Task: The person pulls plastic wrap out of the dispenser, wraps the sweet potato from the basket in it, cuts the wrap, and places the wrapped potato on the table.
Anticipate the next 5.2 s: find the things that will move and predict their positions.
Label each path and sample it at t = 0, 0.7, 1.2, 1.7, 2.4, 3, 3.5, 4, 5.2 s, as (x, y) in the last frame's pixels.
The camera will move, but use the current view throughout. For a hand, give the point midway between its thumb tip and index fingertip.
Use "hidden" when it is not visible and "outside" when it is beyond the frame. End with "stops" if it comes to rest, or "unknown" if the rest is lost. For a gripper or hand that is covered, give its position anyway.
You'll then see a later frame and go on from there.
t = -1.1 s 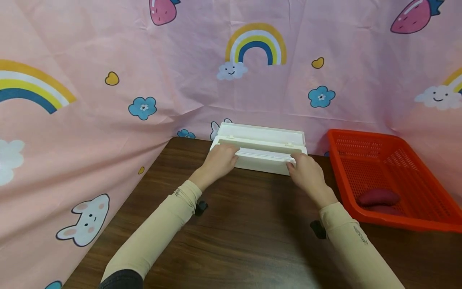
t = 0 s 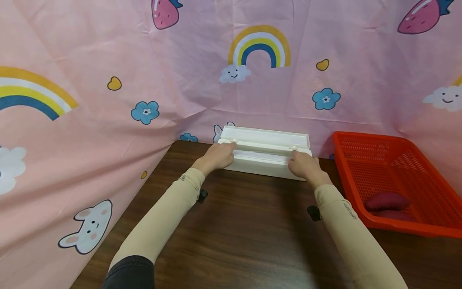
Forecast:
clear plastic wrap sheet: hidden (265, 151) (265, 150) (265, 150) (264, 149) (265, 148) (266, 147) (266, 145) (266, 141)
left hand: (226, 150) (231, 150) (228, 149) (228, 145) (228, 144) (227, 142) (227, 139) (226, 136) (224, 129)
right hand: (286, 161) (285, 156) (288, 154) (288, 152) (290, 150) (291, 147) (292, 144) (293, 142) (294, 136)

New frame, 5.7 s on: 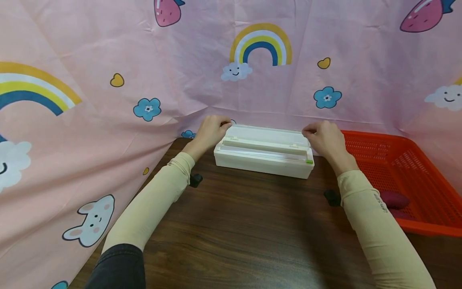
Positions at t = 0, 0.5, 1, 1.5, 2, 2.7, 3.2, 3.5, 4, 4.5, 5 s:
clear plastic wrap sheet: (266, 137) (267, 136) (266, 135) (265, 134) (267, 131) (267, 129) (266, 127) (267, 126) (268, 125) stops
left hand: (225, 124) (225, 121) (223, 118) (222, 115) (222, 112) (220, 109) (219, 106) (220, 105) (220, 103) (220, 100) (219, 97)
right hand: (296, 132) (297, 129) (297, 127) (298, 124) (300, 120) (301, 117) (302, 115) (304, 113) (305, 111) (307, 109) (307, 106)

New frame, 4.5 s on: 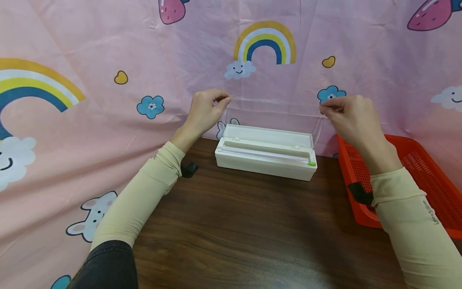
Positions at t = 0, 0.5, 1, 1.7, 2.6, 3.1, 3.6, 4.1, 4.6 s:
clear plastic wrap sheet: (272, 122) (272, 121) (271, 125) (266, 156) (260, 197) stops
left hand: (224, 98) (223, 95) (218, 103) (207, 154) (206, 214) (209, 222) (210, 224) (211, 230) (212, 236)
right hand: (312, 108) (312, 105) (312, 113) (310, 168) (292, 237) (287, 243) (285, 242) (284, 242) (294, 236)

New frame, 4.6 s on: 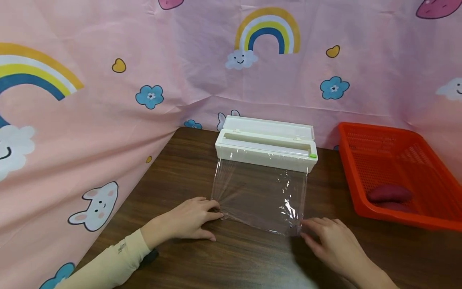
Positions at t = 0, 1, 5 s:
right hand: (294, 228) (391, 180) unknown

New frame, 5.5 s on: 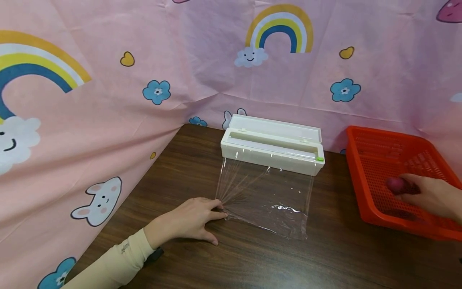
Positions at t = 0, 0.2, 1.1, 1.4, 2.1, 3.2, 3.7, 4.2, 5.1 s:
purple sweet potato: (401, 185) (399, 184) (382, 182) (366, 184) (323, 189) (290, 199) (275, 201) (269, 204) (263, 204)
right hand: (390, 190) (387, 188) (370, 185) (354, 186) (316, 190) (282, 198) (269, 201) (264, 208) (260, 207)

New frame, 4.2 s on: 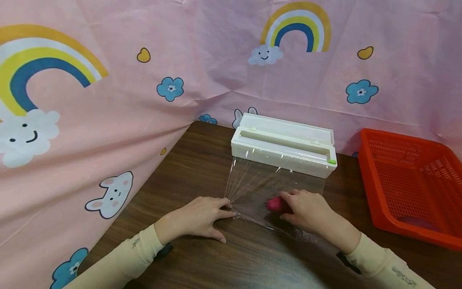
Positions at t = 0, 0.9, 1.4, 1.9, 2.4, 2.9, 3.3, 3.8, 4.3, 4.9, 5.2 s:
purple sweet potato: (279, 205) (273, 205) (275, 211) (275, 213) (279, 212) (279, 212) (279, 212) (280, 208) (279, 205) (280, 200) (281, 199)
left hand: (225, 228) (224, 228) (225, 228) (225, 228) (225, 228) (226, 227) (228, 219) (231, 213) (233, 213) (227, 209) (229, 207)
right hand: (274, 208) (270, 207) (274, 212) (278, 214) (292, 237) (297, 235) (301, 232) (302, 227) (302, 225) (303, 223) (304, 221)

